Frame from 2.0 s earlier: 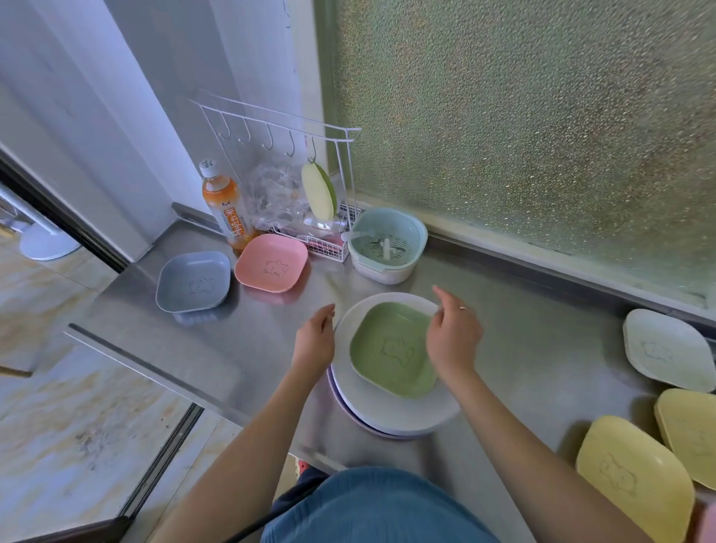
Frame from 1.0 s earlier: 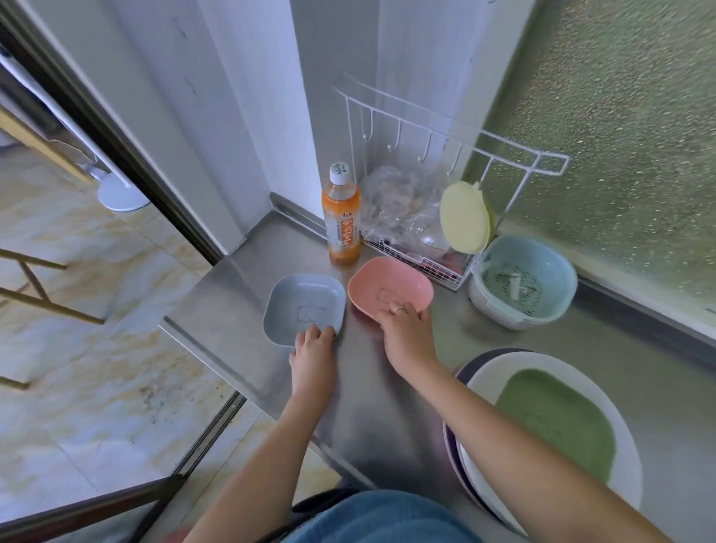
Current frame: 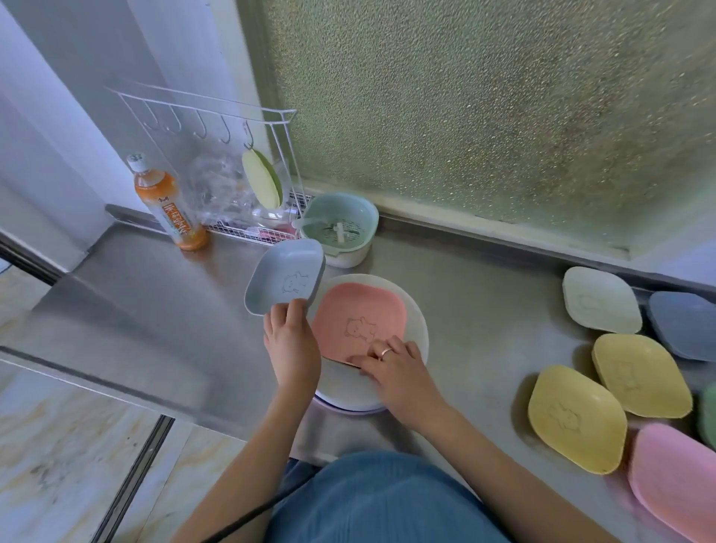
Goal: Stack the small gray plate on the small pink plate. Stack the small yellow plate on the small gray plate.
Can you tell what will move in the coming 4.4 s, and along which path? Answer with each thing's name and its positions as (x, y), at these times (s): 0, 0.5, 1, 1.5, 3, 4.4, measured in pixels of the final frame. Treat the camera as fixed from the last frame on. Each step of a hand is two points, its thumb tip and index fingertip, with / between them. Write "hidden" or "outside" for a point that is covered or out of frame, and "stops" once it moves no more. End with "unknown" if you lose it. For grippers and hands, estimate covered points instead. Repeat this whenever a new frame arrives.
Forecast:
small pink square plate: (358, 322) (366, 338) hidden hidden hidden hidden
small gray square plate: (284, 277) (338, 281) (358, 324) (359, 322) (359, 322) hidden
small yellow square plate: (576, 418) (576, 418) (576, 418) (576, 418) (575, 401) (490, 344)
left hand: (296, 321)/(304, 309) (342, 330)/(351, 324) (335, 322)/(330, 307) (316, 316)/(312, 290) (405, 344)/(407, 314) (435, 330)/(437, 317)
right hand: (371, 363)/(348, 355) (376, 286)/(386, 273) (404, 315)/(407, 291) (404, 313)/(412, 287) (560, 426)/(549, 412) (535, 375)/(556, 336)

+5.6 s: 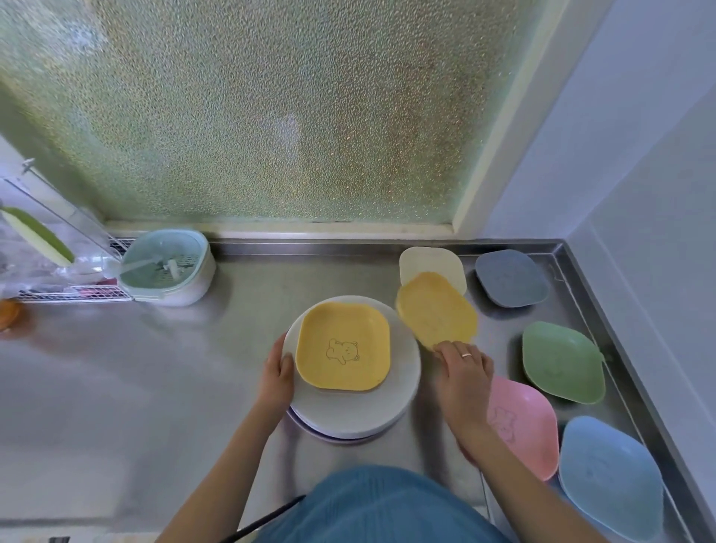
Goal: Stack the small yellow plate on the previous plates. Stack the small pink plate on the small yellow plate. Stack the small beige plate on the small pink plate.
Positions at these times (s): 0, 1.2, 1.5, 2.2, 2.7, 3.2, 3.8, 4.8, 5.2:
small yellow square plate: (436, 311) (347, 345) (347, 345) hidden hidden hidden hidden hidden hidden
small pink square plate: (519, 425) (519, 425) (504, 408) (345, 342) (345, 344) (347, 344) (347, 344) hidden hidden
small beige square plate: (433, 266) (433, 266) (433, 266) (433, 266) (433, 266) (433, 273) (401, 277) (342, 340) (347, 342)
left hand: (289, 354)/(294, 331) (303, 330)/(311, 317) (305, 332)/(311, 316) (297, 322)/(312, 315) (305, 328)/(304, 309) (305, 328)/(305, 315) (306, 329)/(312, 316) (299, 329)/(297, 311) (296, 350)/(300, 334)
right hand: (445, 361)/(435, 353) (448, 387)/(469, 379) (465, 390)/(470, 378) (333, 372)/(320, 339) (365, 335)/(376, 300) (427, 314)/(429, 296) (397, 316)/(382, 303) (368, 331)/(379, 298) (408, 359)/(421, 338)

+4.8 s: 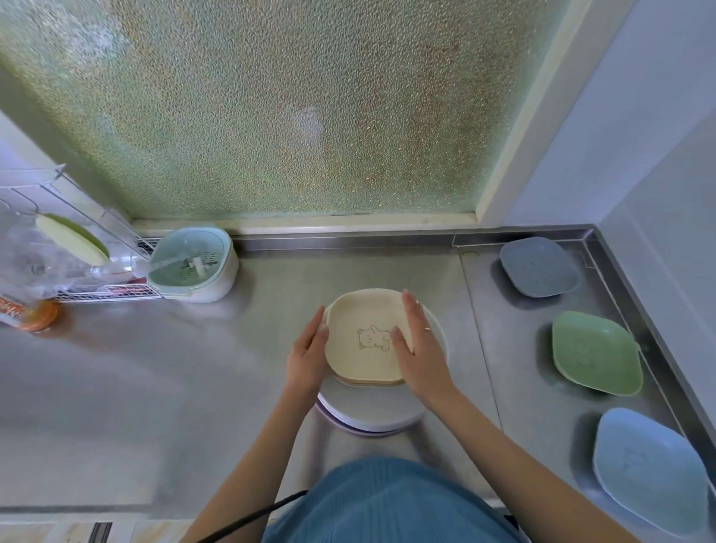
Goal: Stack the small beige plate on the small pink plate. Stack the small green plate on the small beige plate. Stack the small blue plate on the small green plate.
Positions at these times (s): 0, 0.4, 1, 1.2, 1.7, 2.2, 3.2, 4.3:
small beige square plate: (368, 335) (373, 335) (437, 320) (436, 318) (436, 318) (436, 318) hidden hidden
small green square plate: (596, 353) (596, 353) (596, 353) (596, 353) (592, 355) (492, 295) (441, 319) (441, 319)
small blue square plate: (650, 470) (650, 470) (650, 470) (650, 470) (650, 470) (650, 470) (650, 470) (531, 299)
stack of large round plates: (378, 364) (376, 362) (432, 345) stops
left hand: (325, 324)/(322, 306) (322, 344)/(325, 328) (387, 324)/(387, 309) (388, 324)/(391, 311) (388, 327)/(388, 312) (378, 326)/(380, 309) (396, 314)/(398, 295) (395, 316)/(395, 296)
right hand: (394, 325)/(404, 291) (436, 352)/(447, 330) (501, 341)/(508, 321) (534, 341)/(531, 329) (562, 376)/(557, 375) (511, 349)/(502, 346) (547, 345)/(577, 334) (519, 343)/(502, 315)

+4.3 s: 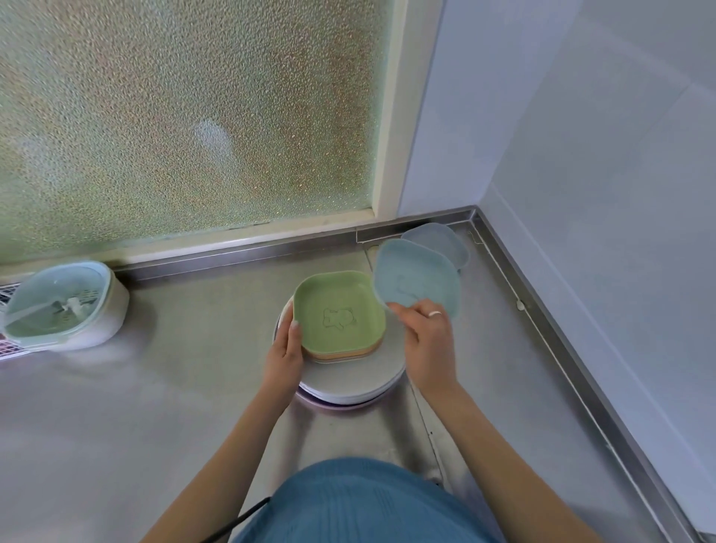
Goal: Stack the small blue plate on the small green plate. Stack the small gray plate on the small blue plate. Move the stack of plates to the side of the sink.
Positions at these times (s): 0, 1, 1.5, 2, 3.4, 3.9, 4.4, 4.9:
small blue square plate: (416, 280) (342, 312) (342, 312) (342, 312) hidden hidden hidden hidden
small gray square plate: (440, 244) (440, 244) (434, 246) (424, 246) (341, 309) (341, 311) (261, 312) (160, 289)
stack of large round plates: (341, 341) (341, 341) (341, 341) (341, 341) (341, 341) (351, 341) (281, 340) (185, 319)
left hand: (295, 320)/(296, 300) (288, 313)/(299, 296) (290, 315)/(301, 295) (290, 318)/(299, 299) (293, 305)/(286, 284) (295, 341)/(279, 318) (216, 348)/(198, 330) (113, 334)/(101, 310)
right hand: (411, 323)/(391, 299) (404, 261)/(398, 253) (411, 265)/(415, 248) (417, 267)/(409, 262) (374, 290)/(379, 261) (407, 312)/(401, 298) (332, 303)/(325, 290) (239, 285)/(236, 274)

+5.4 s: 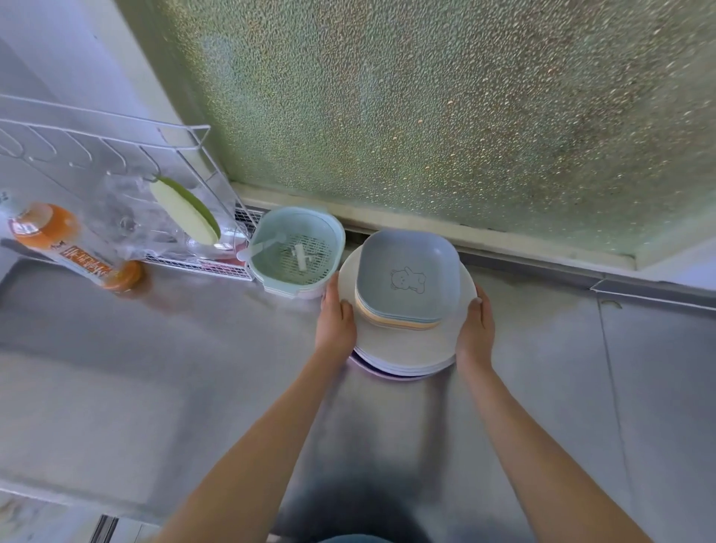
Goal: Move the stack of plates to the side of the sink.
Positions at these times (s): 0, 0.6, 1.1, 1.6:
left hand: (343, 303)/(336, 268) (383, 295)/(352, 272) (365, 266)/(357, 248) (372, 247)/(381, 233)
right hand: (476, 302)/(468, 284) (464, 236)/(433, 233) (463, 264)/(448, 253) (465, 265)/(448, 256)

